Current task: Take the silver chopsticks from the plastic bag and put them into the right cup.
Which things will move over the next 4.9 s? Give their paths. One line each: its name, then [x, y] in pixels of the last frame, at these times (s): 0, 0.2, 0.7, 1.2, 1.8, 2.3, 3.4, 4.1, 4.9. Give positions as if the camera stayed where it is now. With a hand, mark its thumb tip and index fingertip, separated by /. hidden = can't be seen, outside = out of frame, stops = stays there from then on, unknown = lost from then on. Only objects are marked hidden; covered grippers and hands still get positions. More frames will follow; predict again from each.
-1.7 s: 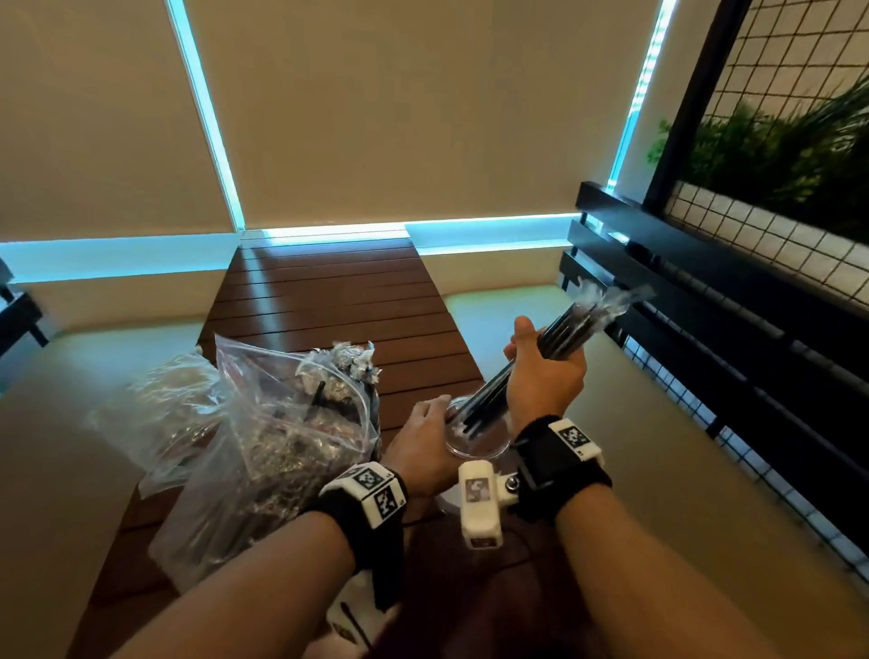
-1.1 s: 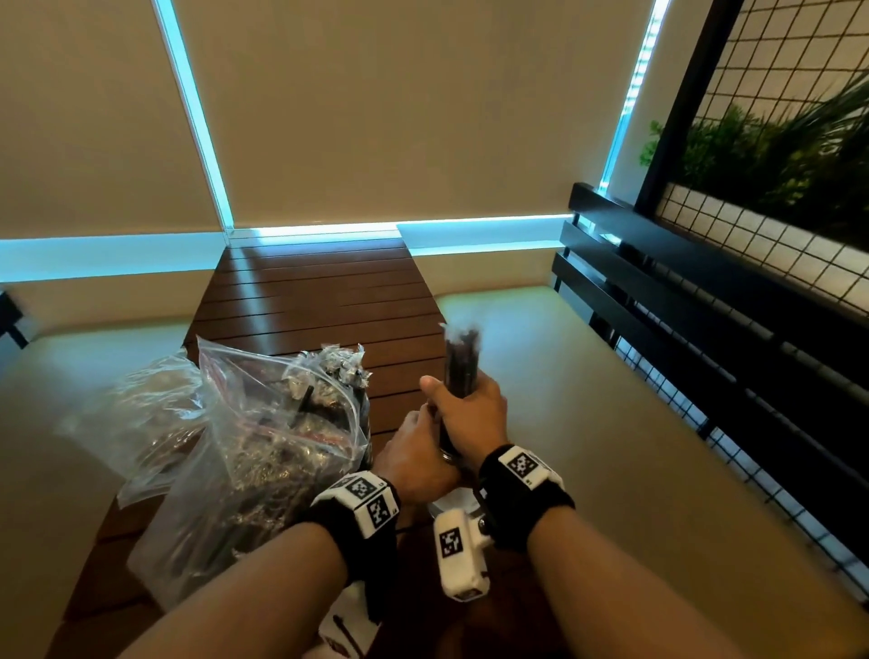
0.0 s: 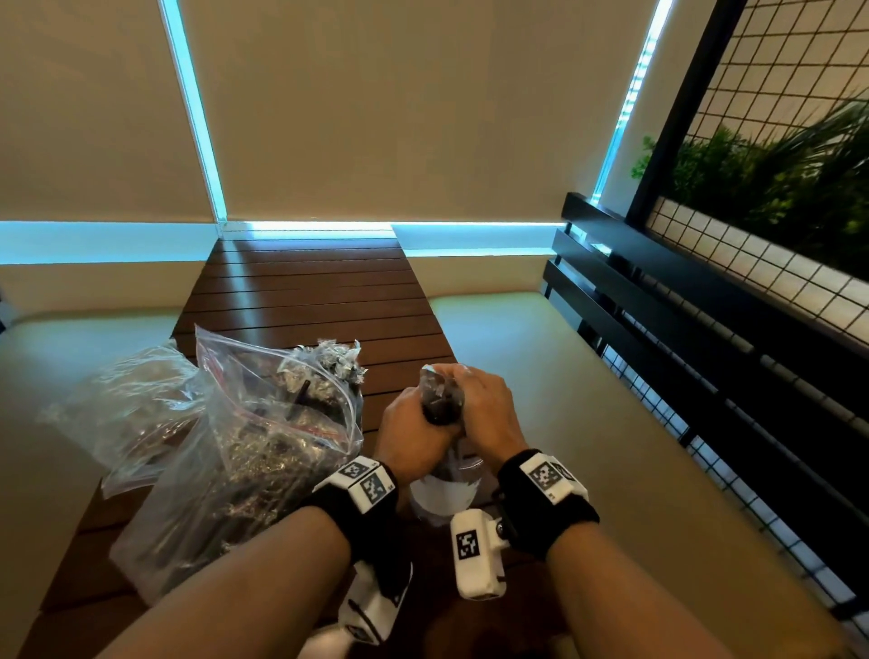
clear zip plastic bag: [242, 469] [242, 469] [242, 469] [242, 469] [242, 469] [239, 499] [182, 518] [96, 595] [96, 595]
bundle of wrapped chopsticks: [440, 414] [449, 411] [439, 410] [426, 417] [357, 458] stops
left hand: [463, 424]/[454, 406] [461, 408]/[456, 386] [448, 413]/[439, 407] [456, 425]/[439, 409] [419, 393]/[347, 318] [238, 419]/[195, 375] [170, 380]/[189, 360] [337, 344]/[329, 349] [339, 356]/[319, 325]
right hand: [456, 363]/[427, 371] [484, 386]/[459, 382] [475, 407]/[459, 392] [462, 419]/[453, 412] [441, 368]/[447, 346] [271, 411]/[253, 399] [258, 440]/[269, 428] [321, 326]/[319, 285] [339, 311]/[327, 313]

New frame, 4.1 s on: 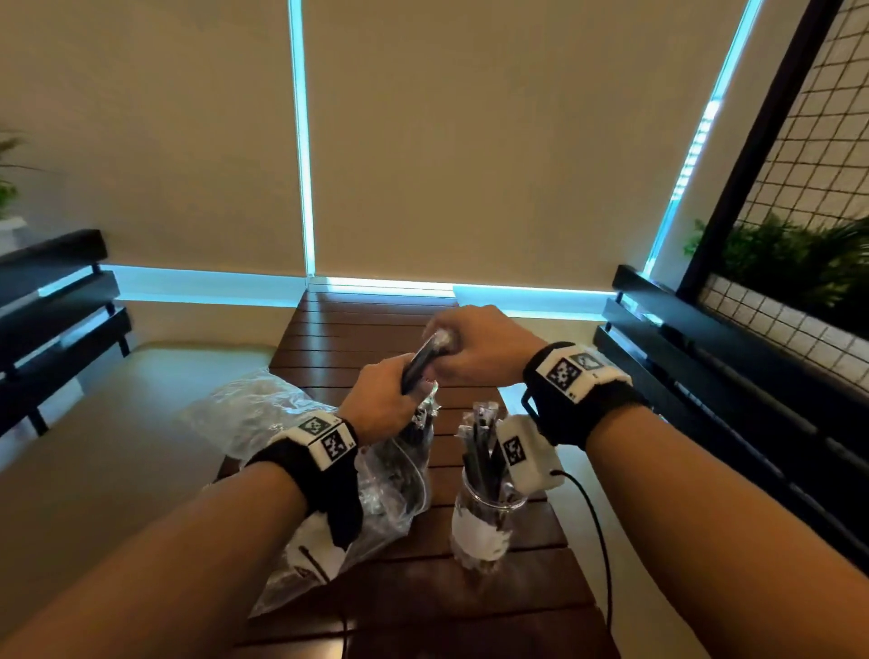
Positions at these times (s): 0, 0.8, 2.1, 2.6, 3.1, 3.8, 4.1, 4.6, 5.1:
clear zip plastic bag: [377, 510] [377, 510] [377, 510] [377, 510] [377, 510] [377, 510] [377, 510] [303, 547] [292, 559]
bundle of wrapped chopsticks: [414, 374] [407, 379] [490, 390] [489, 412] [484, 416] hidden hidden hidden hidden
left hand: [430, 382]/[425, 385] [428, 392]/[414, 367] [528, 384]/[509, 401] [514, 414]/[509, 418] [538, 373]/[509, 312] [499, 439]/[476, 438] [512, 409]/[494, 388] [303, 495]/[294, 466] [272, 578]/[307, 514]
right hand: [427, 367]/[425, 337] [433, 357]/[425, 358] [495, 500]/[523, 422] [450, 492]/[481, 431] [446, 479]/[467, 447] [453, 477]/[470, 450] [436, 469]/[482, 419] [379, 483]/[378, 482] [320, 558]/[323, 547]

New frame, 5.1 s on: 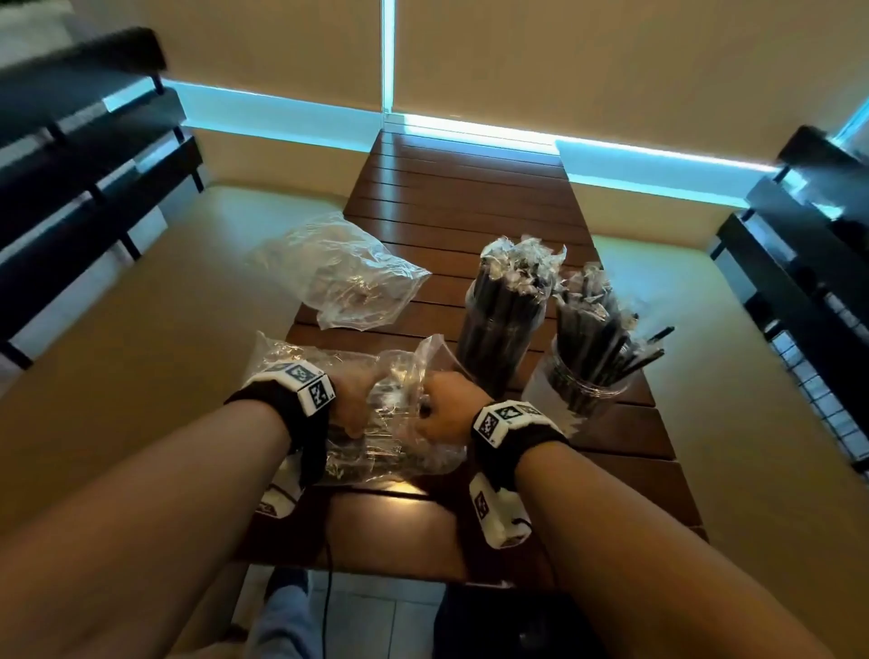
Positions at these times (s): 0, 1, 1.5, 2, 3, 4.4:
clear zip plastic bag: [373, 419] [364, 418] [365, 424] [369, 419] [377, 450] [377, 450]
bundle of wrapped chopsticks: hidden hidden hidden hidden [519, 171] [608, 216]
left hand: [353, 432]/[387, 376] [352, 419]/[360, 397] [353, 429]/[357, 399] [338, 417]/[351, 383] [554, 84]/[559, 132] [669, 178]/[637, 215]

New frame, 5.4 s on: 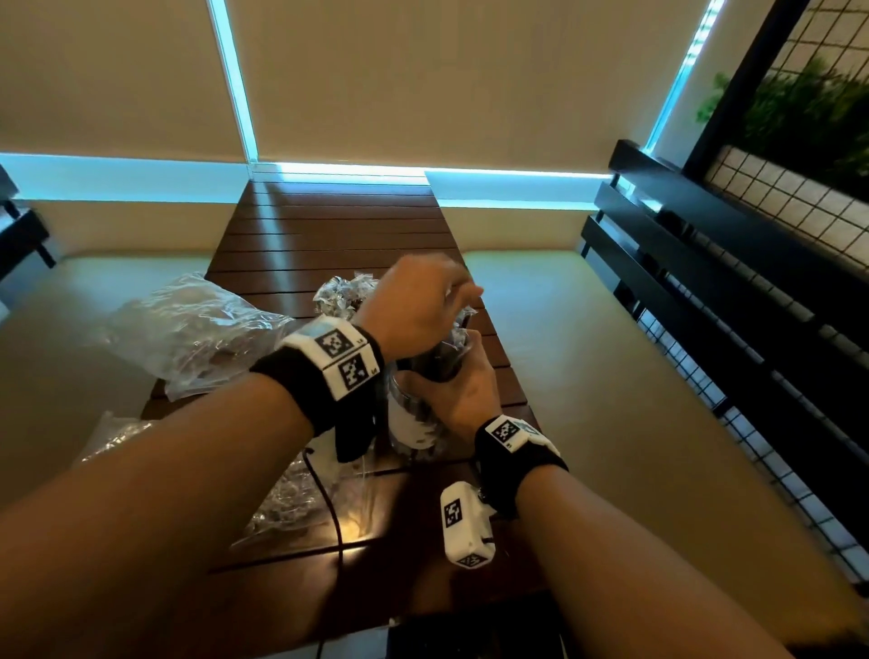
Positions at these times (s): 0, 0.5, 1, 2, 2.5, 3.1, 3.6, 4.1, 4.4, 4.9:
clear zip plastic bag: [278, 500] [278, 500] [278, 500] [214, 490] [211, 497] [193, 494] [153, 537] stops
bundle of wrapped chopsticks: hidden hidden hidden hidden hidden hidden [299, 244] [203, 164] [112, 43] [228, 45]
left hand: [480, 284]/[470, 286] [489, 344]/[469, 304] [314, 274]/[323, 271] [172, 530]/[221, 451] [200, 524]/[221, 438] [205, 513]/[208, 441] [233, 398]/[219, 343] outside/[188, 99] outside outside/[284, 53]
right hand: [398, 376]/[441, 344] [411, 375]/[446, 331] [345, 319]/[355, 304] unknown

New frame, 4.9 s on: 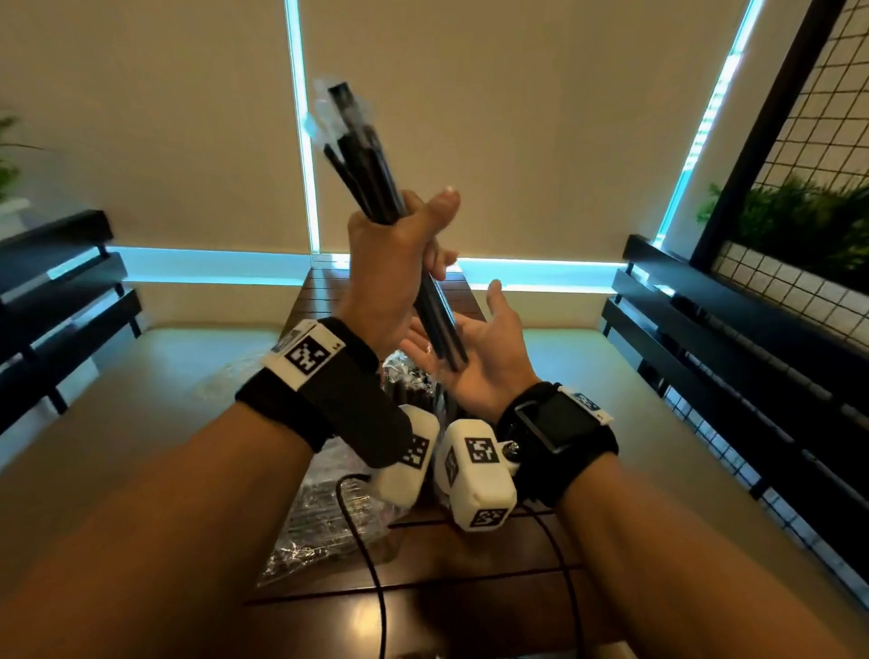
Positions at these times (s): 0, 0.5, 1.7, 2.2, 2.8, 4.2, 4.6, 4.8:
clear zip plastic bag: [315, 519] [315, 519] [315, 519] [315, 519] [299, 503] [261, 514] [252, 518] [248, 523]
bundle of wrapped chopsticks: [396, 231] [418, 321] [472, 393] hidden hidden hidden hidden hidden
left hand: [456, 196]/[427, 237] [453, 296]/[441, 328] [490, 337]/[493, 298] [491, 401]/[491, 356] [277, 521]/[307, 457] [235, 579]/[266, 499] [236, 583]/[266, 497] [268, 578]/[270, 489]
right hand: [494, 280]/[421, 313] [461, 407]/[526, 345] [450, 437]/[477, 407] [452, 435]/[490, 394] [389, 496]/[382, 491] unknown

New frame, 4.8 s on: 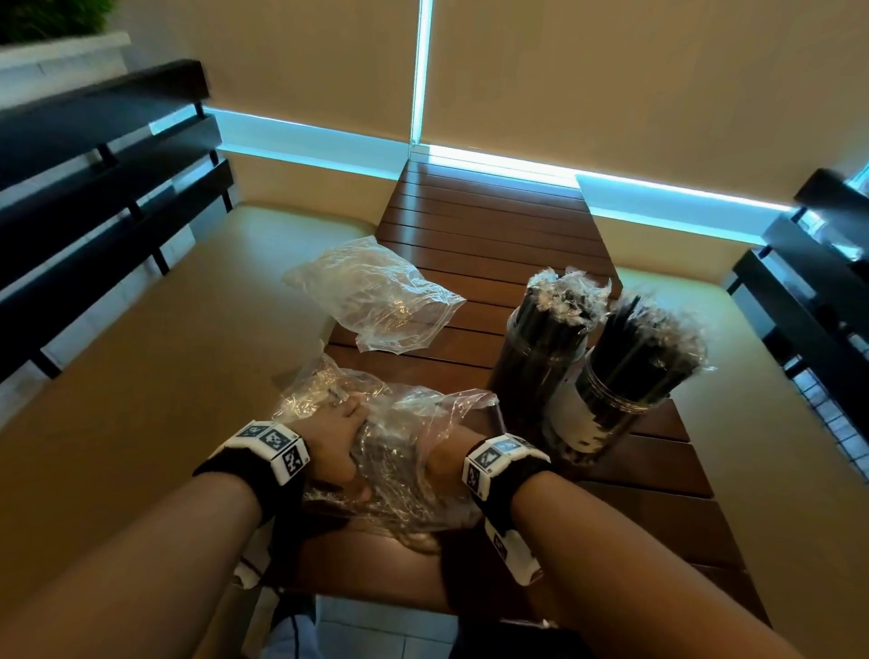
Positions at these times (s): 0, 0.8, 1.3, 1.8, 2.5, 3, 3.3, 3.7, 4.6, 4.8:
clear zip plastic bag: [380, 451] [411, 458] [615, 590] stops
bundle of wrapped chopsticks: hidden [535, 401] [606, 257] [591, 186] outside outside outside [666, 219] [651, 314] [693, 300]
left hand: [368, 490]/[370, 397] [389, 479]/[348, 394] [442, 394]/[421, 325] [645, 56]/[621, 105] outside outside outside [730, 208]/[688, 261] [694, 326]/[665, 342] [761, 302]/[698, 236]
right hand: [430, 463]/[428, 453] [538, 422]/[554, 409] [605, 291]/[632, 287] [599, 286]/[598, 284] [760, 188]/[651, 222] [756, 184]/[635, 232] [807, 153]/[672, 190] [638, 404]/[710, 325] [622, 381]/[643, 349] [615, 383]/[644, 345]

